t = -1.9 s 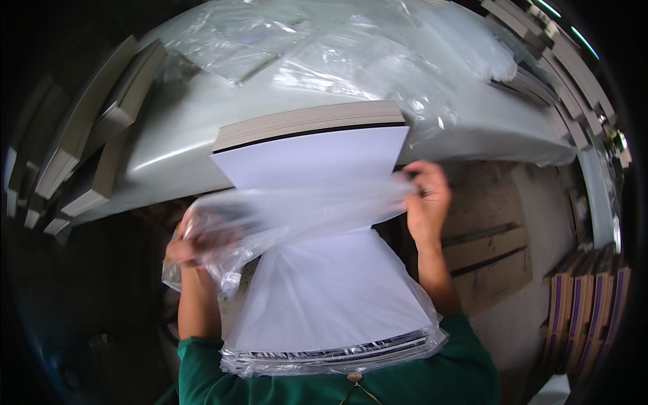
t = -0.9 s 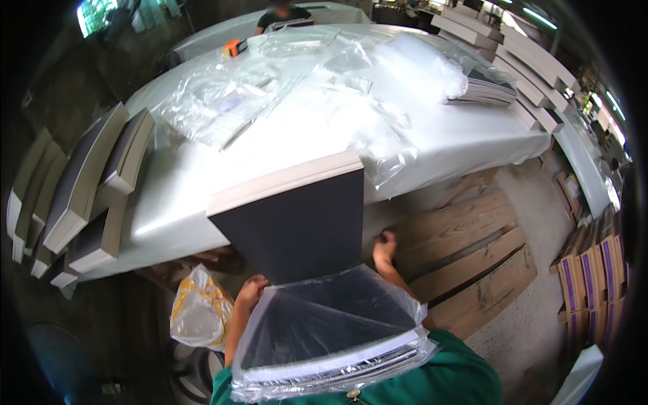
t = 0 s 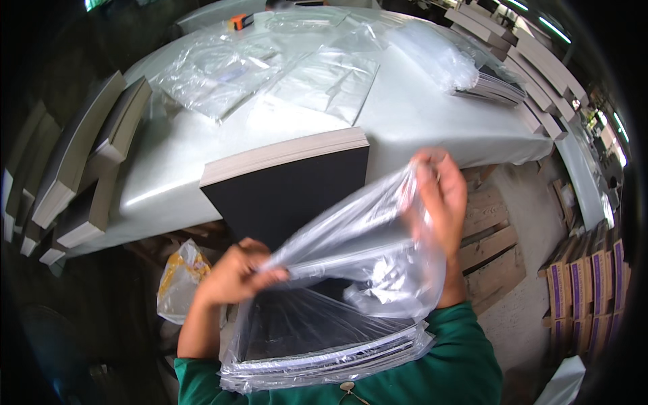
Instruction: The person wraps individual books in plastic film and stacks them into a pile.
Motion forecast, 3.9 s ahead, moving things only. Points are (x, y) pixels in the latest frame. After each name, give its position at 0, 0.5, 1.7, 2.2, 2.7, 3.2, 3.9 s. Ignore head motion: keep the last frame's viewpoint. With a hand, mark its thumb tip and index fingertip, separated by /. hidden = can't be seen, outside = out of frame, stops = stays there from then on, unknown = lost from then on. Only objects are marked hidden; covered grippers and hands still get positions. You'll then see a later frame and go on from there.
clear plastic bag: (375, 248) (313, 226) (311, 242) (306, 268) (263, 252) (268, 190) (321, 290)
black and white board: (287, 197) (287, 197) (287, 197) (287, 197) (287, 197) (293, 218) (323, 293)
left hand: (284, 277)/(283, 274) (239, 226)/(239, 221) (301, 218)/(303, 223) (323, 275)/(325, 281) (208, 233)/(225, 238) (214, 213)/(208, 190) (263, 262)/(265, 263)
right hand: (420, 167)/(411, 159) (403, 187)/(399, 185) (330, 223)/(351, 230) (364, 226)/(351, 214) (387, 236)/(365, 235) (382, 159)/(375, 139) (367, 250)/(362, 246)

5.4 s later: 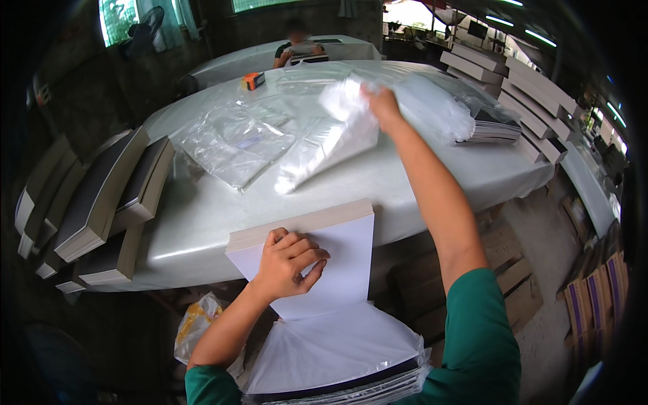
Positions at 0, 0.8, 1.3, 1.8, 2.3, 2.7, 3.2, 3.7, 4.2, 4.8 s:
bunch of clear plastic bags: (329, 137) (296, 292) (264, 285) (327, 271) (317, 276) (228, 335) (295, 297) (319, 297) stops
left hand: (313, 262)/(319, 261) (284, 256)/(293, 240) (262, 257)/(260, 229) (289, 261)/(282, 220) (293, 271)/(249, 233) (321, 276)/(309, 269) (292, 272)/(284, 265) (301, 278)/(303, 290) stops
right hand: (354, 80)/(359, 81) (377, 274)/(366, 264) (374, 218)/(374, 181) (410, 244)/(388, 236) (352, 250)/(345, 232) (314, 241)/(315, 266) (384, 214)/(367, 221) (328, 276)/(322, 265) (333, 269)/(333, 260) (332, 275)/(333, 269)

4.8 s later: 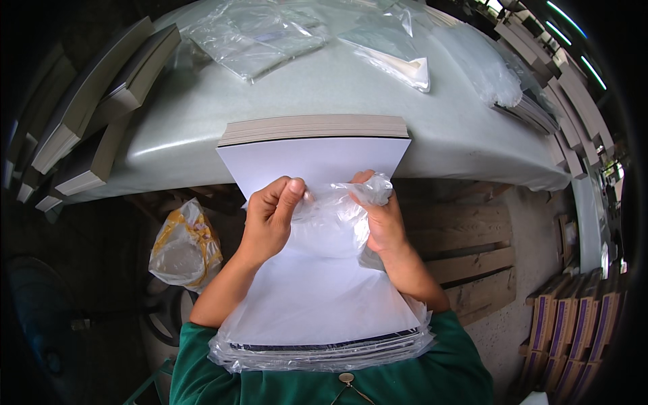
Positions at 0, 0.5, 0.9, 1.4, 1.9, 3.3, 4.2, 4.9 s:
bunch of clear plastic bags: (342, 215) (340, 218) (401, 234) (405, 239) (417, 233) (426, 238) (402, 260) (393, 232)
clear plastic bag: hidden hidden (332, 204) (329, 234) (353, 216) (329, 286) (323, 302) (328, 303)
black and white board: (314, 164) (314, 164) (314, 164) (314, 164) (314, 164) (325, 298) (323, 302) (328, 303)
left hand: (310, 192)/(308, 198) (305, 177)/(307, 186) (244, 199)/(254, 223) (281, 184)/(282, 213) (205, 171)/(227, 177) (246, 286)/(255, 276) (266, 243)/(265, 244) (255, 231)/(254, 229)
right hand: (351, 194)/(353, 188) (353, 205)/(358, 208) (399, 232)/(404, 218) (345, 275)/(337, 240) (427, 233)/(403, 222) (440, 275)/(438, 264) (377, 244)/(374, 242) (413, 210)/(414, 204)

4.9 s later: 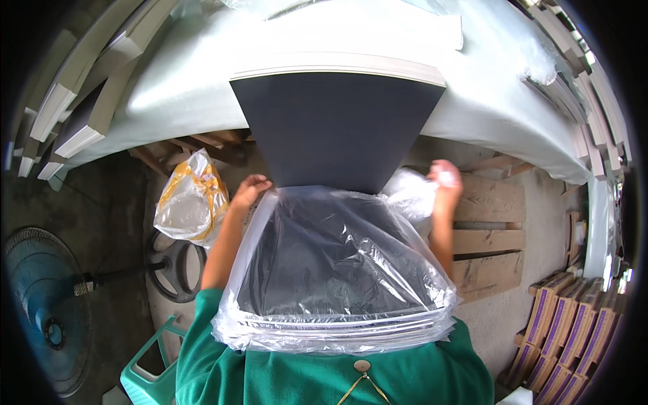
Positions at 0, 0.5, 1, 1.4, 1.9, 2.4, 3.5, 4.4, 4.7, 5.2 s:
bunch of clear plastic bags: (413, 192) (450, 170) (480, 183) (447, 223) (454, 180) (422, 181) (436, 209) (417, 183) (462, 178) (399, 198)
clear plastic bag: hidden hidden hidden hidden hidden hidden (344, 158) (352, 115) (331, 222) (331, 246)
black and white board: (334, 130) (334, 130) (334, 130) (334, 130) (334, 130) (334, 130) (334, 130) (335, 155) (330, 212) (331, 249)
left hand: (266, 180)/(265, 178) (380, 195)/(371, 146) (385, 229)/(392, 201) (360, 216)/(357, 201) (331, 141)/(328, 157) (340, 155)/(328, 133) (259, 131)/(282, 145) (241, 133)/(243, 90) (229, 220)/(235, 210) (263, 186)/(266, 186)
right hand: (436, 172)/(438, 166) (475, 104)/(439, 87) (451, 196)/(462, 182) (487, 215)/(479, 211) (501, 144)/(458, 121) (384, 142)/(380, 133) (441, 163)/(433, 162) (460, 131)/(461, 97) (450, 198)/(457, 186) (387, 198)/(385, 194)

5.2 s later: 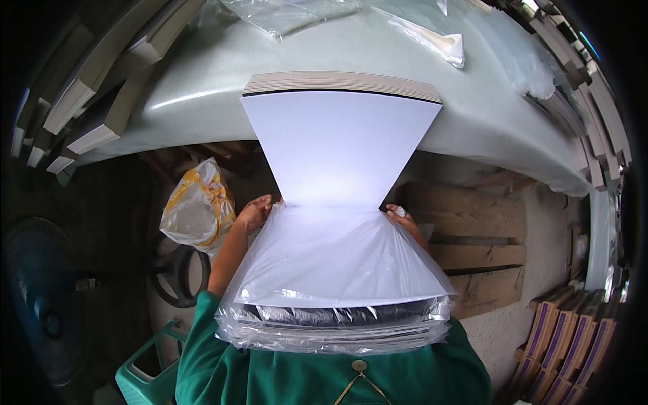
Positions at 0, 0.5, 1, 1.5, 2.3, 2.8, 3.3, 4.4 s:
bunch of clear plastic bags: (401, 213) (403, 209) (441, 202) (372, 170) (375, 176) (387, 197) (403, 203) (449, 179)
clear plastic bag: (334, 258) (336, 261) (345, 268) stops
clear plastic bag: hidden hidden hidden hidden hidden hidden (347, 196) (349, 156)
left hand: (270, 198)/(272, 199) (290, 204)/(291, 208) (321, 211)/(330, 179) (355, 179)/(346, 179) (330, 154)/(328, 164) (306, 135)/(316, 146) (342, 171)/(345, 197) (255, 164)/(268, 136)
right hand: (390, 213)/(387, 208) (387, 208)/(387, 202) (430, 196)/(403, 182) (379, 166)/(369, 160) (365, 156)/(362, 150) (393, 174)/(386, 172) (394, 205)/(398, 188) (448, 144)/(463, 121)

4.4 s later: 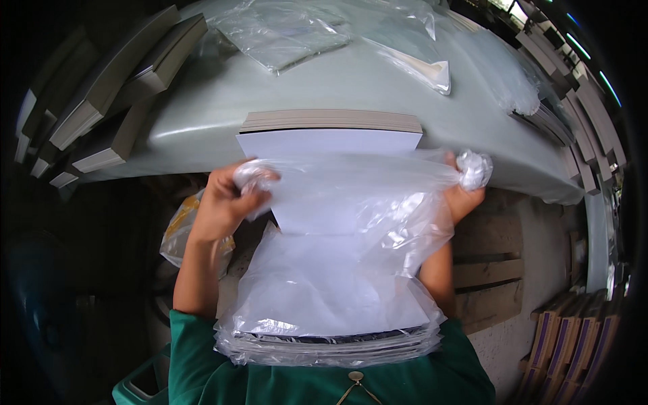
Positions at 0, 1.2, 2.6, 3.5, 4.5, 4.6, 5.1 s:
bunch of clear plastic bags: (435, 202) (411, 234) (389, 217) (369, 234) (379, 231) (383, 231) (389, 233)
clear plastic bag: (339, 187) (326, 286) (341, 303) stops
black and white board: (326, 167) (325, 291) (341, 303) stops
left hand: (253, 196)/(265, 170) (272, 233)/(273, 233) (366, 252)/(349, 229) (342, 194)/(339, 205) (339, 181)/(341, 191) (333, 176)/(337, 190) (331, 177)/(328, 200)
right hand: (433, 170)/(446, 147) (367, 250)/(369, 248) (401, 169)/(360, 152) (374, 191)/(366, 188) (378, 219)/(371, 213) (379, 219)/(369, 211) (378, 222)/(367, 206)

